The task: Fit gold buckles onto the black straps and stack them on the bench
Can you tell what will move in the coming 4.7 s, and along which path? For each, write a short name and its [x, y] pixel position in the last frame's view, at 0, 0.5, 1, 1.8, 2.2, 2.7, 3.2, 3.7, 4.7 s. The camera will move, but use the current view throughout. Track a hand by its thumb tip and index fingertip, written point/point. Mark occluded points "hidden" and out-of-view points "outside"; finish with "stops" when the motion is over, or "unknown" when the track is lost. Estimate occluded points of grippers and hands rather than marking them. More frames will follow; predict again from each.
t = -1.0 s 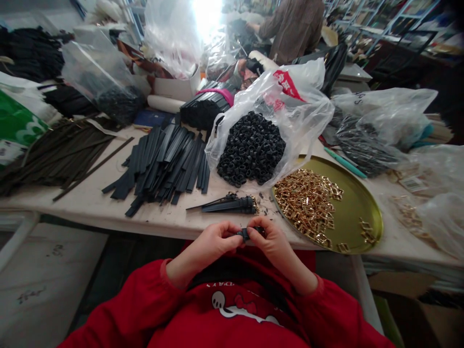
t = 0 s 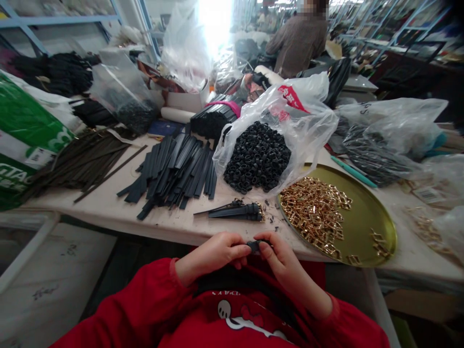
black strap with gold buckle: [252, 247] [228, 211] [226, 209] [222, 206] stops
black strap: hidden hidden [200, 180] [223, 227] [226, 226] [236, 228] [245, 236] [245, 219] [242, 222]
small black keeper loop: hidden hidden hidden hidden [250, 192] [254, 215] hidden hidden hidden
left hand: [251, 252]/[248, 261] [218, 191]/[215, 191] [196, 200]/[198, 203] [232, 211]/[237, 210] [235, 210]/[242, 212] [242, 227]/[245, 232] [249, 240]/[253, 229] [245, 220]/[246, 226] [253, 224]/[252, 227]
right hand: [260, 246]/[254, 244] [240, 214]/[239, 205] [242, 213]/[241, 201] [256, 181]/[252, 182] [250, 186]/[250, 188] [258, 214]/[256, 211] [252, 230]/[253, 228] [291, 209]/[292, 212] [255, 238]/[252, 216]

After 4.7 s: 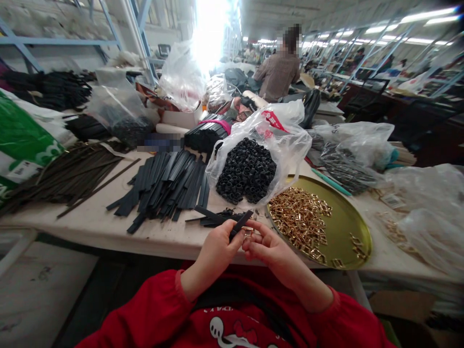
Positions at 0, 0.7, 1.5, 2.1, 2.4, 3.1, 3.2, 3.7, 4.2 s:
black strap: [235, 230] [234, 231] [236, 247] [238, 252] [241, 245] [242, 250] [241, 243] [226, 223] [228, 222]
gold buckle: [248, 232] [245, 240] [252, 237] [247, 245] [241, 247] [239, 250] [238, 241] hidden hidden
left hand: [245, 231]/[244, 235] [242, 235]/[240, 241] [236, 249]/[234, 263] [243, 254]/[241, 264] [244, 249]/[241, 259] [248, 255]/[238, 265] [246, 249]/[238, 251] [229, 222]/[229, 229] [230, 223]/[229, 229]
right hand: [247, 244]/[244, 225] [243, 246]/[242, 234] [256, 237]/[255, 232] [249, 243]/[252, 247] [250, 240]/[247, 248] [245, 251]/[249, 254] [246, 246]/[246, 251] [242, 199]/[241, 199] [241, 199]/[241, 199]

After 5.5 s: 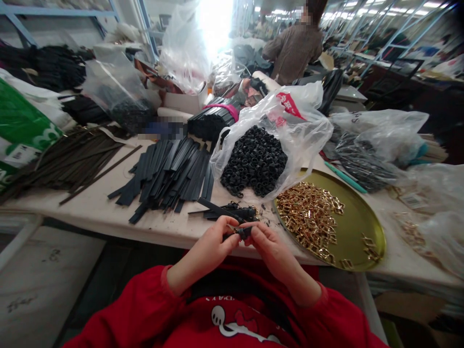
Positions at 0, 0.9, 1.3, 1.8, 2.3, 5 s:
black strap: [238, 233] [245, 249] [250, 255] [248, 258] [249, 264] hidden
gold buckle: [231, 230] [261, 243] [268, 246] [268, 254] [268, 259] hidden
small black keeper loop: [244, 233] [250, 249] hidden hidden hidden hidden
left hand: [240, 236]/[238, 227] [250, 256]/[249, 252] [254, 263]/[256, 259] [252, 266]/[253, 264] [250, 270]/[248, 280] [238, 208]/[237, 207]
right hand: [251, 229]/[242, 230] [255, 244]/[260, 252] [256, 243]/[257, 244] [252, 254]/[256, 254] [256, 254]/[255, 260] unknown

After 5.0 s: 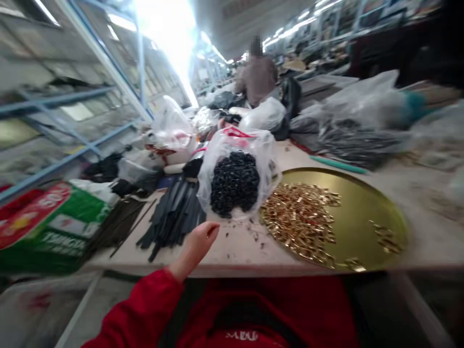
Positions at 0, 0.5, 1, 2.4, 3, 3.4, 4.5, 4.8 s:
black strap: hidden hidden hidden [203, 234] [199, 262] [197, 262] [216, 247] [224, 243]
small black keeper loop: hidden hidden hidden hidden hidden [226, 220] [228, 234] [218, 242]
left hand: [214, 232]/[217, 231] [200, 224]/[200, 222] [157, 218]/[155, 215] [199, 242]/[204, 235] [208, 244]/[209, 243] [206, 242]/[209, 240] [212, 253]/[213, 261] [207, 244]/[210, 242]

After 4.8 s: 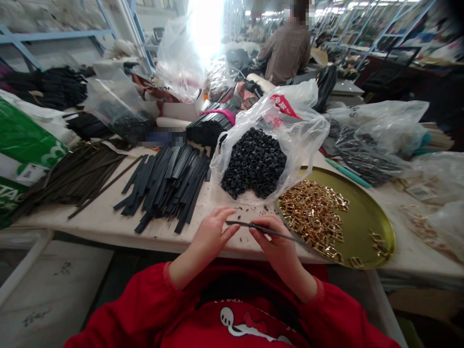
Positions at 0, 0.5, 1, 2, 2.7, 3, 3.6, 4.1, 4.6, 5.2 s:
black strap: [260, 228] [252, 240] [250, 242] [269, 237] [249, 229] [247, 227] [244, 235] [247, 247] [254, 240] [254, 245]
gold buckle: hidden hidden hidden [281, 228] [261, 234] [257, 229] [262, 226] [253, 241] [249, 243] [251, 249]
small black keeper loop: [251, 225] [246, 249] hidden hidden hidden hidden hidden hidden hidden hidden
left hand: [237, 226]/[236, 223] [249, 251]/[250, 259] [256, 248]/[253, 254] [269, 244]/[270, 251] [257, 234]/[256, 239] [254, 232]/[255, 236] [244, 239]/[245, 249] [251, 250]/[251, 259] [253, 248]/[250, 257] [253, 253]/[251, 265]
right hand: [252, 230]/[251, 227] [260, 236]/[254, 229] [263, 236]/[256, 239] [283, 233]/[289, 234] [264, 236]/[265, 228] [259, 234]/[258, 228] [263, 229]/[265, 224] [256, 240]/[255, 235] [256, 238]/[258, 246] [261, 241]/[260, 248]

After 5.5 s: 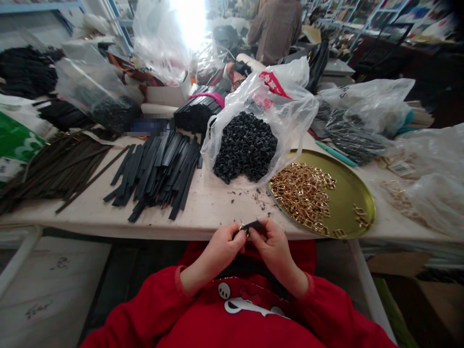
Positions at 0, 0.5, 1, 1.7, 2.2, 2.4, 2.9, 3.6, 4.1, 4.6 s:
black strap: [248, 227] [250, 217] [245, 204] [230, 203] [229, 200] [233, 206] [239, 211] [235, 223] [241, 223] [242, 237]
gold buckle: [244, 231] [243, 213] hidden hidden hidden hidden hidden [247, 218] hidden hidden
small black keeper loop: hidden hidden hidden hidden [238, 192] [238, 200] [239, 211] [242, 224] hidden hidden
left hand: [246, 232]/[244, 244] [252, 221]/[249, 220] [247, 206]/[245, 215] [230, 205]/[231, 212] [232, 201]/[235, 208] [235, 207]/[240, 212] [237, 216]/[241, 206] [240, 223]/[236, 222] [242, 227]/[242, 224] [244, 242]/[248, 233]
right hand: [251, 228]/[254, 229] [255, 215]/[255, 227] [261, 173]/[260, 174] [239, 178]/[240, 178] [239, 190]/[240, 193] [240, 196]/[240, 196] [243, 208]/[241, 211] [243, 225]/[246, 227] [246, 218]/[245, 218] [250, 236]/[245, 237]

